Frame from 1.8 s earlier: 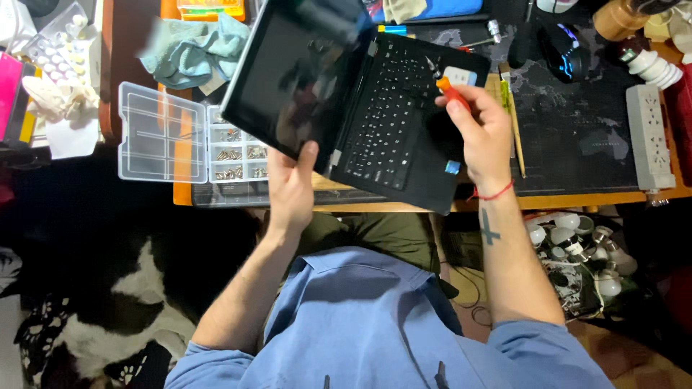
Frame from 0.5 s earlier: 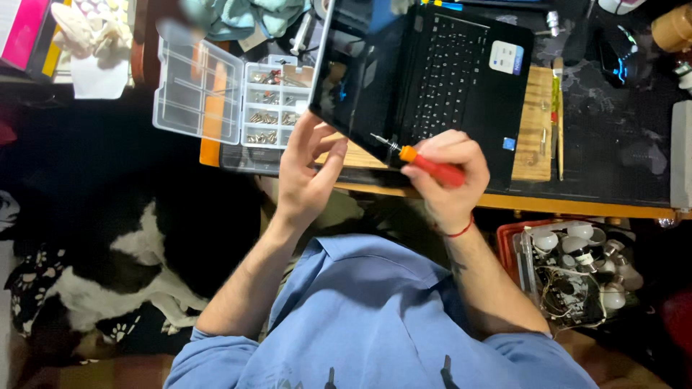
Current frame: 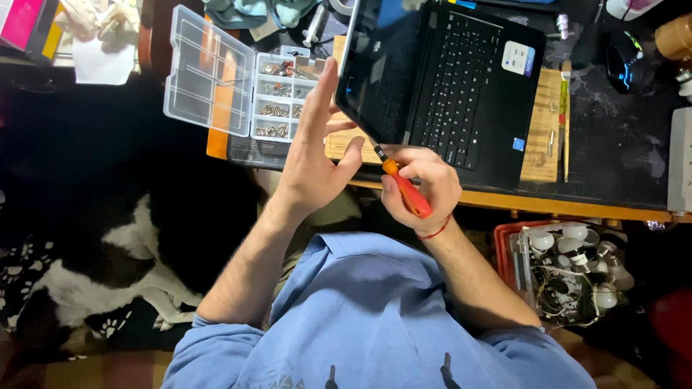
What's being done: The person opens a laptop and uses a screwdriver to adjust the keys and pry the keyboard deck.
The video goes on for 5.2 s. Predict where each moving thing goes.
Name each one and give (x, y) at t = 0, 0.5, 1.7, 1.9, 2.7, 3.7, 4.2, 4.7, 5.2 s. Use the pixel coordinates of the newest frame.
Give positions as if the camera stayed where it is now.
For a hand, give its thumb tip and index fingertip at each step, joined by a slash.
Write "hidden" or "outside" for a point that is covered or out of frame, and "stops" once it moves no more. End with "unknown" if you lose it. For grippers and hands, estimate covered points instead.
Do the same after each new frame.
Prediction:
red and orange screwdriver: (401, 183) (387, 185) (416, 160) (412, 167) (387, 172) (366, 182) (368, 180) (400, 162) (410, 157)
left hand: (357, 138)/(327, 68) (361, 137)/(341, 74) (365, 136)/(345, 75) (362, 133)/(348, 74) (350, 127)/(345, 71) (345, 128)/(346, 73) (339, 126)/(344, 75) (345, 125)/(349, 74) (345, 125)/(349, 73)
right hand: (384, 177)/(403, 171) (375, 174)/(381, 159) (399, 151)/(399, 145) (400, 162)/(394, 146) (371, 157)/(377, 143) (350, 159)/(360, 149) (352, 162)/(363, 152) (375, 148)/(380, 141) (387, 143)/(388, 137)

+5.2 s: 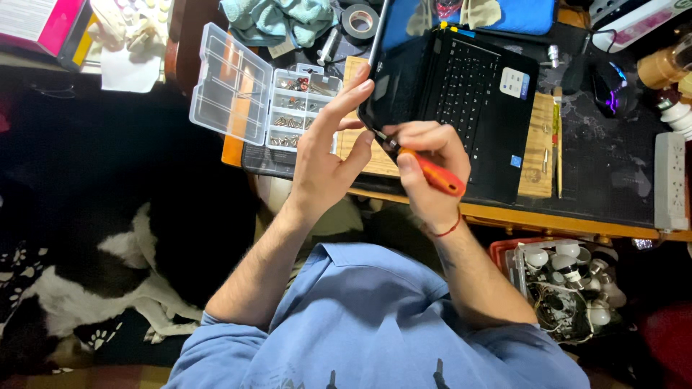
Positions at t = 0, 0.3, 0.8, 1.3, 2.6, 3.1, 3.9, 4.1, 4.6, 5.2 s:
silver laptop with black keyboard: (438, 95) (438, 96) (437, 98) (434, 96) (414, 65) (418, 123) (419, 132) (421, 137) (420, 129) (424, 126)
red and orange screwdriver: (423, 165) (394, 182) (377, 186) (380, 182) (444, 104) (410, 41) (401, 89) (380, 61) (322, 50) (298, 56)
left hand: (362, 135)/(371, 88) (359, 140)/(369, 89) (352, 148)/(371, 91) (356, 143)/(368, 90) (367, 130)/(337, 72) (364, 131)/(344, 78) (364, 133)/(344, 76) (363, 135)/(342, 79) (364, 133)/(343, 80) (366, 131)/(350, 91)
right hand: (402, 152)/(403, 147) (373, 167)/(384, 156) (361, 164)/(373, 154) (363, 159)/(369, 146) (400, 114)/(407, 94) (372, 80)/(380, 45) (367, 112)/(362, 101) (355, 96)/(351, 87) (334, 85)/(332, 76) (314, 94)/(323, 85)

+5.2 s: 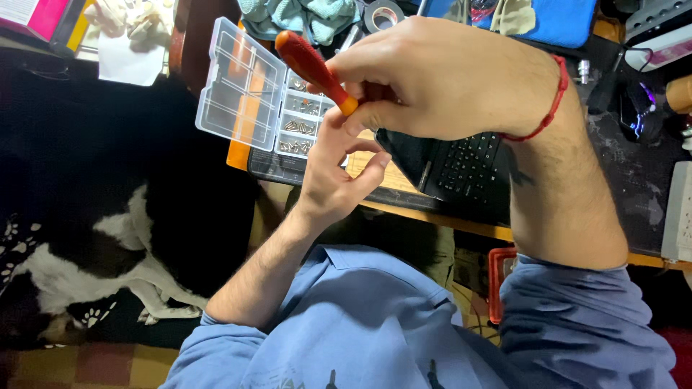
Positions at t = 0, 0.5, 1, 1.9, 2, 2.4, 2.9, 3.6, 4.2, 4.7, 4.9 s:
silver laptop with black keyboard: (449, 157) (447, 149) (450, 141) (458, 135) (460, 130) (473, 113) (460, 123) (461, 124) stops
red and orange screwdriver: (322, 79) (386, 53) (415, 46) (418, 38) (458, 50) (491, 174) (444, 233) (421, 234) (443, 227) (460, 215) (453, 225)
left hand: (385, 155)/(372, 111) (385, 158)/(370, 99) (387, 161)/(373, 96) (388, 158)/(378, 98) (389, 159)/(382, 95) (388, 161)/(383, 107) (396, 179)/(400, 139) (408, 185)/(417, 166) (411, 184)/(417, 180) stops
right hand: (336, 123)/(347, 111) (377, 113)/(376, 91) (390, 103)/(387, 71) (399, 86)/(414, 74) (420, 89)/(427, 59) (442, 171)/(471, 160) (427, 218)/(431, 209) (409, 215)/(419, 209) (429, 211)/(432, 208) (438, 203)/(440, 200) (435, 207)/(438, 205)

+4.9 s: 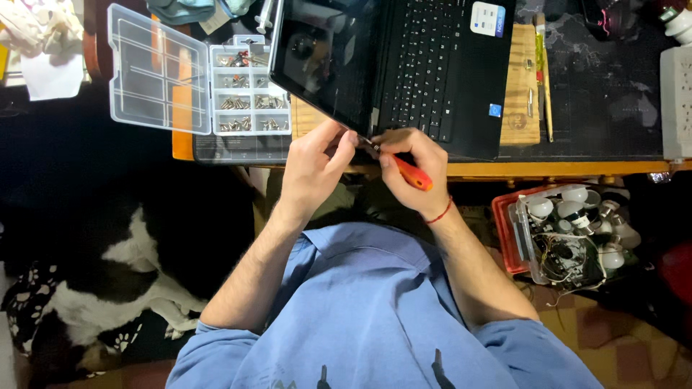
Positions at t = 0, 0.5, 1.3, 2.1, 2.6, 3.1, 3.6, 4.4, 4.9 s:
silver laptop with black keyboard: (387, 58) (388, 57) (391, 54) (395, 49) (405, 45) (404, 49) (395, 50) (448, 53) (467, 26)
red and orange screwdriver: (402, 168) (394, 179) (383, 184) (468, 139) (472, 141) (481, 121) (500, 101) (509, 97) (526, 97)
left hand: (349, 134)/(356, 131) (349, 135)/(356, 127) (355, 137)/(360, 122) (331, 118)/(322, 81) (316, 74)/(298, 16) (334, 99)/(332, 43) (326, 98)/(284, 20) (440, 98)/(464, 3) (485, 115)/(556, 32)
right hand: (379, 152)/(383, 151) (372, 164)/(378, 157) (365, 165)/(373, 159) (443, 129)/(446, 108) (450, 130)/(453, 112) (456, 110)/(464, 91) (479, 89)/(481, 73) (490, 89)/(490, 74) (509, 87)/(507, 71)

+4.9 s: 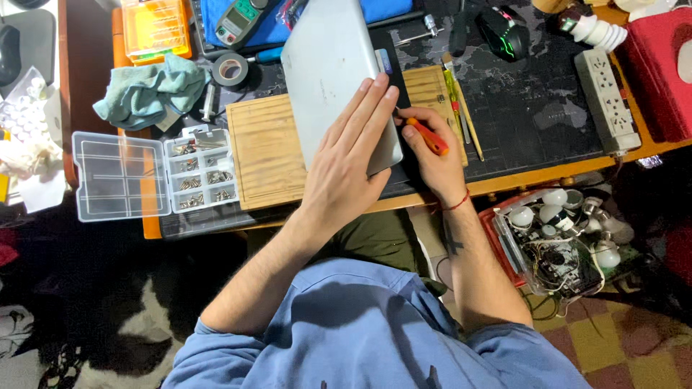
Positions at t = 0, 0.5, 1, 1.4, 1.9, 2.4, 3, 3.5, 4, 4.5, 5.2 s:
silver laptop with black keyboard: (344, 92) (346, 91) (343, 95) (347, 101) (348, 98) (356, 101) (353, 103) (342, 113) (330, 107) stops
red and orange screwdriver: (424, 133) (429, 129) (428, 127) (435, 117) (446, 124) (441, 165) (433, 168) (438, 157) (439, 139) (439, 156) (434, 152)
left hand: (378, 159)/(393, 92) (363, 160)/(363, 96) (295, 106)/(293, 90) (304, 123)/(306, 107) (272, 83)/(264, 64) (283, 38)/(283, 35) (282, 41)/(286, 60) (261, 84)/(253, 95) (249, 101)/(241, 116) (248, 110)/(242, 129) (246, 114)/(241, 129)
right hand: (406, 128)/(402, 114) (411, 124)/(408, 111) (409, 118)/(404, 105) (416, 110)/(412, 95) (425, 110)/(419, 98) (406, 169)/(426, 135) (401, 183)/(420, 139) (403, 177)/(422, 130) (411, 151)/(428, 114) (417, 152)/(426, 132) (410, 150)/(435, 123)

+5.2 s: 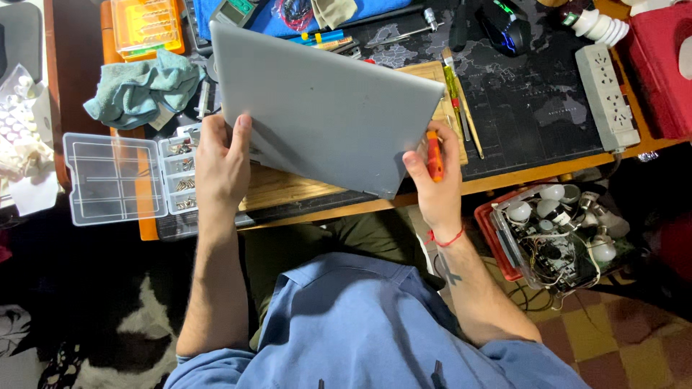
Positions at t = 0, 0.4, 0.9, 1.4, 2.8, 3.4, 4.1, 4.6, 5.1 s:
silver laptop with black keyboard: (327, 111) (330, 105) (335, 95) (341, 94) (313, 99) (314, 129) (280, 126) (265, 124) (257, 121)
red and orange screwdriver: (434, 153) (446, 106) (444, 84) (461, 81) (281, 177) (315, 250) (302, 211) (273, 172) (264, 129)
left hand: (242, 115)/(237, 130) (256, 135)/(243, 142) (271, 150)/(256, 148) (269, 155)/(258, 146) (257, 179)/(263, 141) (253, 173)/(263, 144) (246, 170)/(249, 147) (253, 194)/(227, 184) (252, 191)/(232, 196)
right hand: (409, 152)/(435, 124) (426, 100)/(433, 85) (421, 76)/(433, 54) (431, 69)/(448, 44) (242, 170)/(238, 143) (285, 229)/(274, 228) (259, 230)/(253, 175) (242, 190)/(246, 157) (236, 144)/(241, 144)

